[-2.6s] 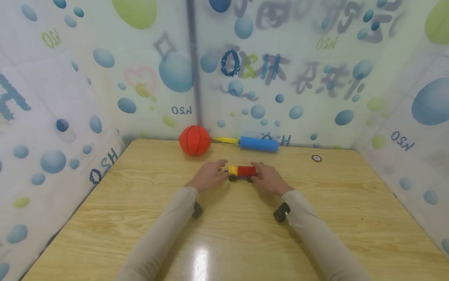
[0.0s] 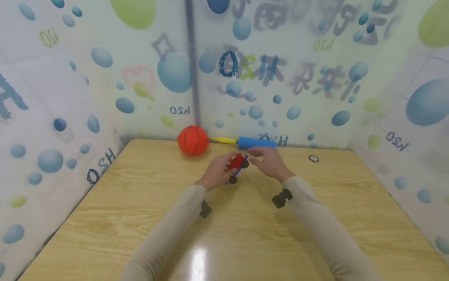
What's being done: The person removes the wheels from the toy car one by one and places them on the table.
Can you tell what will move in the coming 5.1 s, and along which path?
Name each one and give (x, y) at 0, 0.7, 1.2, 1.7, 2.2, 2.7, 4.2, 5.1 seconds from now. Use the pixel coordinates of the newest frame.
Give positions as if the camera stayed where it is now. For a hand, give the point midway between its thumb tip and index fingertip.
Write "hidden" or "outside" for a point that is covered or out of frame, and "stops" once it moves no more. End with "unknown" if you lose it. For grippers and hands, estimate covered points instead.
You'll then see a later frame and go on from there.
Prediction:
right hand: (243, 156) (239, 159) (239, 159) (237, 163) (238, 168) (244, 162) (250, 167) (248, 164)

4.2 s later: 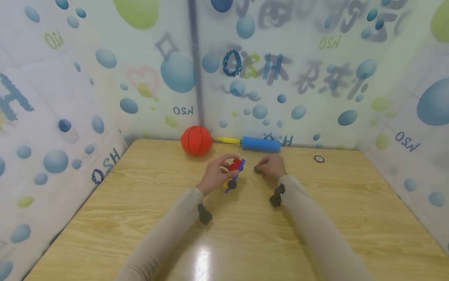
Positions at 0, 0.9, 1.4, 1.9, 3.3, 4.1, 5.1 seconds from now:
black toy wheel: (232, 184) (234, 185) (237, 184) (239, 183) (241, 183) (240, 184) (248, 193)
left hand: (235, 165) (234, 165) (233, 164) (234, 163) (235, 163) (234, 165) (224, 165)
right hand: (254, 168) (252, 164) (248, 162) (240, 178) (234, 184) (234, 187) (244, 187)

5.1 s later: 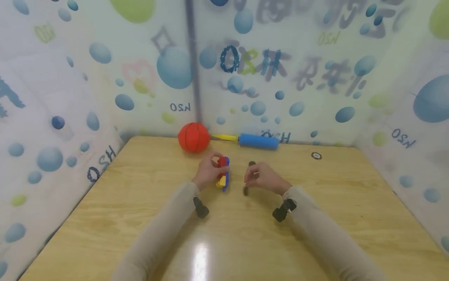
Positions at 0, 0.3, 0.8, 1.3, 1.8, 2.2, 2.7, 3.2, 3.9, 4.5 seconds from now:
black toy wheel: (246, 190) (237, 219) (237, 219) (212, 211) (227, 200) (243, 187) (259, 173) (262, 165) (259, 164) hidden
left hand: (222, 163) (223, 161) (218, 158) (214, 156) (217, 157) (219, 159) (221, 160) stops
right hand: (242, 185) (244, 184) (219, 205) (207, 213) (222, 203) (238, 189) (254, 176) (258, 167) (255, 166) (248, 168)

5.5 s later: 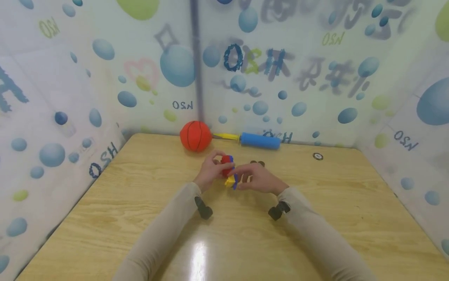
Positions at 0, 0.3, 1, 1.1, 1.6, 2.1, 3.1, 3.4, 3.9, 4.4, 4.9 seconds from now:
red, yellow and blue toy car: (229, 170) (229, 171) (234, 175) (237, 175) (238, 178) (236, 172) (237, 175) (236, 176) (236, 178) (235, 180) (229, 177)
black toy wheel: hidden hidden (237, 190) (239, 189) (243, 188) (245, 177) (247, 168) (246, 168) (247, 170) (246, 172) (257, 162)
left hand: (226, 160) (227, 161) (228, 168) (233, 174) (235, 178) (238, 171) (239, 169) (239, 170) (240, 173) (238, 174) (231, 169)
right hand: (228, 182) (226, 183) (235, 181) (238, 180) (244, 173) (244, 167) (240, 170) (239, 170) (239, 172) (237, 174) (251, 163)

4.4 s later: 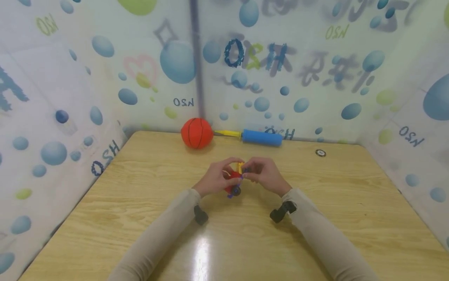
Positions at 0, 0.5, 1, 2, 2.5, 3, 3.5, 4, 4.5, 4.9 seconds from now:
black toy wheel: (247, 170) (258, 159) (267, 159) (270, 161) stops
black toy wheel: (236, 190) (230, 185) (231, 184) (232, 183) (235, 183) (239, 181) stops
left hand: (239, 171) (232, 167) (233, 166) (234, 165) stops
right hand: (238, 172) (252, 161) (261, 161) (266, 162) (265, 162) (258, 164) (243, 175) (234, 183) stops

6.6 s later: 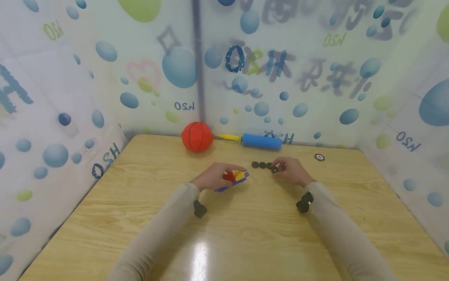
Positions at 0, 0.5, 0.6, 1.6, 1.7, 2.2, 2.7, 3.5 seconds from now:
red, yellow and blue toy car: (232, 180) (235, 182) (236, 183) (238, 184) (238, 183) (240, 182) (241, 179) (243, 176)
right hand: (269, 171) (273, 168) (273, 167) (262, 166) (257, 169) (244, 181) (247, 177) (251, 175)

